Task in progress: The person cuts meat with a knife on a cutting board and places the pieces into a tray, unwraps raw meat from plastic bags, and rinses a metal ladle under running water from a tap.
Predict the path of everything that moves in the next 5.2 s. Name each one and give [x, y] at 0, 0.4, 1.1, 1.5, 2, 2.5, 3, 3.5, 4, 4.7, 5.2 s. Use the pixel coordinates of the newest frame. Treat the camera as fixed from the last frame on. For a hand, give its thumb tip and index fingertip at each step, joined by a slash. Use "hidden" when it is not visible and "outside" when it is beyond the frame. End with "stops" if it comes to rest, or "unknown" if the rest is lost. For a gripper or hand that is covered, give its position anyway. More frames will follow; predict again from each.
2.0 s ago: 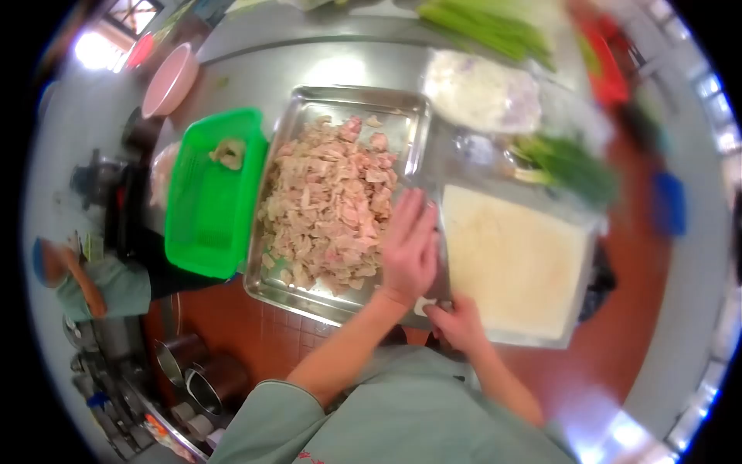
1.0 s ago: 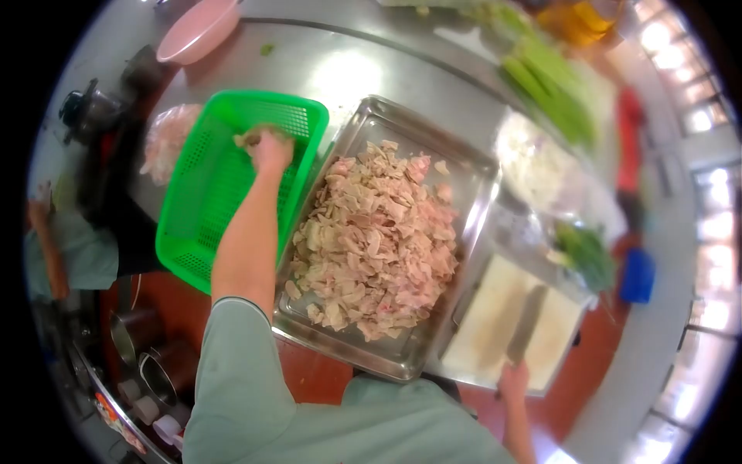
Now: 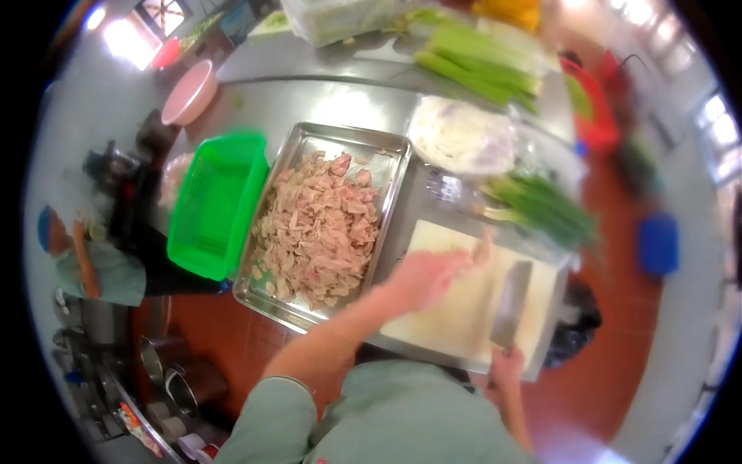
kitchen cleaver: [510, 305] [537, 324] [529, 324] [525, 322] [527, 322] [528, 321] [519, 319] [520, 315] [511, 309] [504, 279] [504, 303]
strip of cooked meat: [481, 248] [479, 328] [492, 305] [492, 295] [462, 302] [453, 299] [443, 298] [445, 297] [452, 296] stops
left hand: [448, 279]/[461, 266] [468, 334]/[478, 323] [493, 316]/[492, 302] [497, 302]/[492, 294] [505, 310]/[507, 302] [493, 325]/[503, 312] [489, 321]/[494, 312] [493, 320]/[498, 315] [492, 317]/[511, 309] stops
right hand: [497, 349]/[499, 342] [527, 368]/[528, 366] [514, 373]/[518, 367] [513, 369]/[517, 362] [516, 368]/[521, 360] [518, 367]/[522, 359] [508, 365]/[513, 353] [513, 364]/[517, 356] [521, 360]/[524, 351] [511, 326]/[514, 320] [513, 353]/[514, 349]

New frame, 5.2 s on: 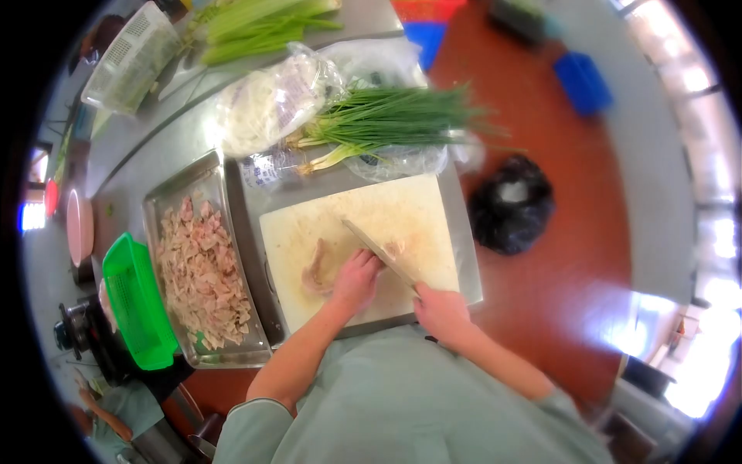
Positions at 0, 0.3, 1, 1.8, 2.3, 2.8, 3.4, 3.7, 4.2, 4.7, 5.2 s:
kitchen cleaver: [379, 252] [381, 230] [378, 256] [373, 231] [371, 228] [376, 231] [375, 245] [373, 261] [372, 266] [376, 262] [375, 256]
left hand: [375, 270]/[384, 259] [375, 270]/[382, 261] [379, 269]/[381, 262] [376, 270]/[378, 264] [377, 272]/[377, 265] [377, 275]/[375, 269] [370, 284]/[376, 274] [369, 282]/[375, 273] [371, 282]/[375, 273] [370, 286]/[375, 276] [369, 287]/[373, 280]
right hand: [416, 300]/[419, 292] [409, 276]/[412, 268] [418, 300]/[421, 293] [398, 271]/[401, 263] [398, 272]/[401, 264] [402, 279]/[407, 270] [405, 292]/[409, 282] [409, 310]/[415, 302] [412, 309]/[416, 300] [413, 311]/[418, 303] [409, 305]/[414, 297]

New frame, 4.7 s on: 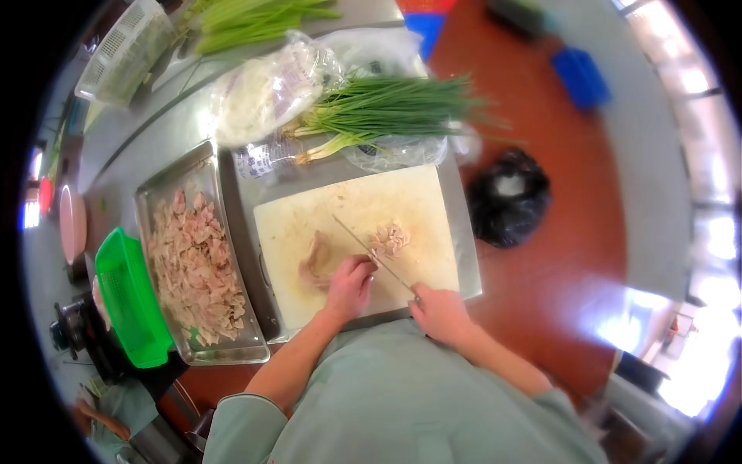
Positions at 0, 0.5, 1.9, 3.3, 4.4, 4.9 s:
kitchen cleaver: [374, 254] [374, 249] [370, 266] [360, 251] [363, 253] [374, 269]
right hand: [413, 305]/[418, 296] [409, 298]/[414, 290] [409, 315]/[413, 308] [400, 295]/[405, 289] [399, 305]/[404, 298] [411, 320]/[415, 309]

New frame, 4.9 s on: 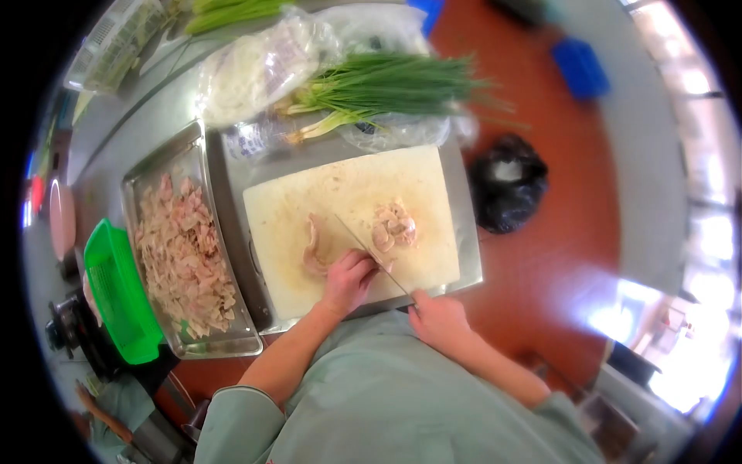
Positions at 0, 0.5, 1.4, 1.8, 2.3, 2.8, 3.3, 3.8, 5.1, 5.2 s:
kitchen cleaver: [372, 255] [372, 255] [361, 234] [349, 237] [352, 241] [387, 238] [368, 253] [367, 252] [363, 235] [370, 250]
strip of cooked meat: [312, 252] [311, 252] [312, 252] [312, 250] [313, 251] [321, 242] stops
left hand: [373, 270]/[374, 265] [370, 271]/[374, 264] [365, 275]/[370, 270] [365, 275]/[369, 270] [366, 277]/[369, 272] [370, 273]/[374, 267] [369, 274]/[374, 267] [365, 274]/[371, 266] [359, 275]/[365, 271] [359, 275]/[365, 270]
right hand: [411, 309]/[416, 298] [413, 313]/[417, 303] [392, 291]/[399, 283] [386, 294]/[392, 285] [388, 300]/[394, 292] [418, 296]/[422, 286] [405, 308]/[410, 301] [401, 309]/[406, 298] [390, 293]/[397, 285] [401, 308]/[408, 301]

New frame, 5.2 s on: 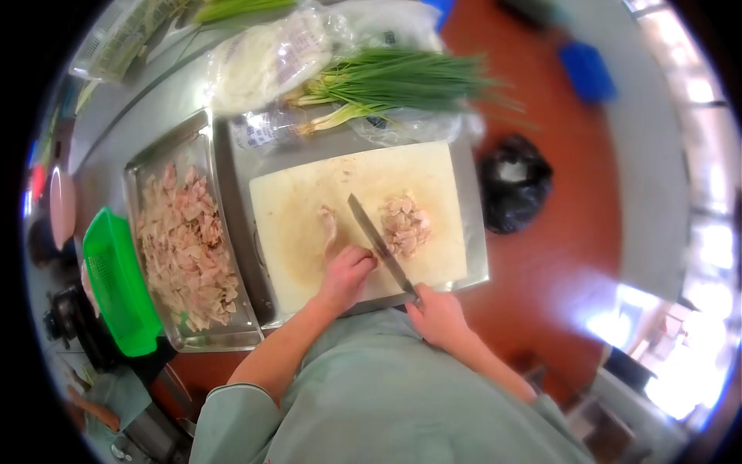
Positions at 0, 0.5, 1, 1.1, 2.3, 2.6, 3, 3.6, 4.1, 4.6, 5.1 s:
kitchen cleaver: [380, 245] [378, 246] [374, 243] [389, 242] [362, 209] [380, 235] [380, 232] [349, 207] [348, 203] [358, 211] [357, 208]
left hand: [368, 270]/[374, 265] [367, 270]/[372, 265] [365, 271]/[367, 263] [360, 269]/[362, 262] [374, 261]/[381, 252] [374, 260]/[381, 249] [373, 260]/[378, 252] [372, 262]/[375, 254] stops
right hand: [409, 305]/[417, 297] [408, 306]/[414, 292] [409, 296]/[413, 290] [422, 294]/[426, 287] [399, 268]/[404, 256] [412, 290]/[415, 277] [414, 288]/[418, 275] [388, 261]/[391, 249] [386, 263]/[389, 245] [395, 269]/[399, 255] [388, 262]/[392, 246]

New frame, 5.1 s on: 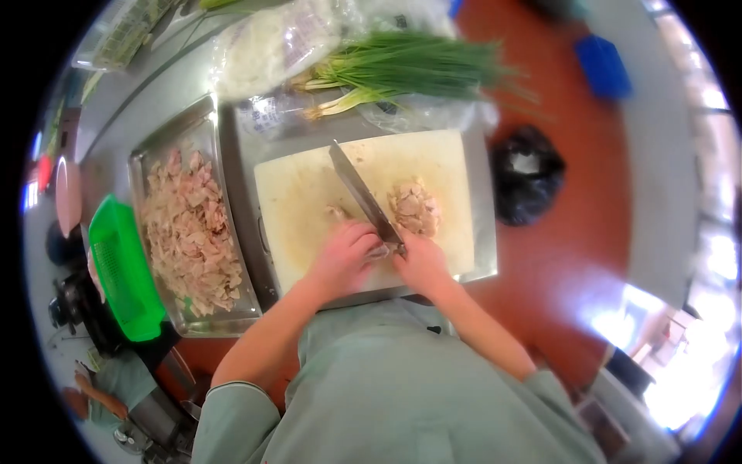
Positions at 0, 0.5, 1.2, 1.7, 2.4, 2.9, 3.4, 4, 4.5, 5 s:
kitchen cleaver: [364, 196] [380, 213] [356, 197] [368, 201] [340, 192] [339, 192] [345, 194] [359, 209] [327, 196] [331, 203]
strip of cooked meat: [341, 216] [321, 233] [326, 231] [323, 231] stops
left hand: [374, 255]/[378, 246] [362, 251]/[364, 247] [368, 252]/[375, 245] [363, 252]/[370, 245] [365, 253]/[369, 246] [363, 255]/[366, 247] [363, 252]/[365, 244] [352, 261]/[359, 252] [350, 257]/[356, 249] [350, 251]/[354, 244]
right hand: [394, 252]/[399, 236] [411, 274]/[413, 257] [393, 260]/[394, 244] [400, 262]/[404, 245] [383, 255]/[385, 237] [378, 255]/[379, 238] [380, 255]/[384, 238] [393, 270]/[396, 255] [373, 261]/[375, 246] [375, 260]/[378, 247]

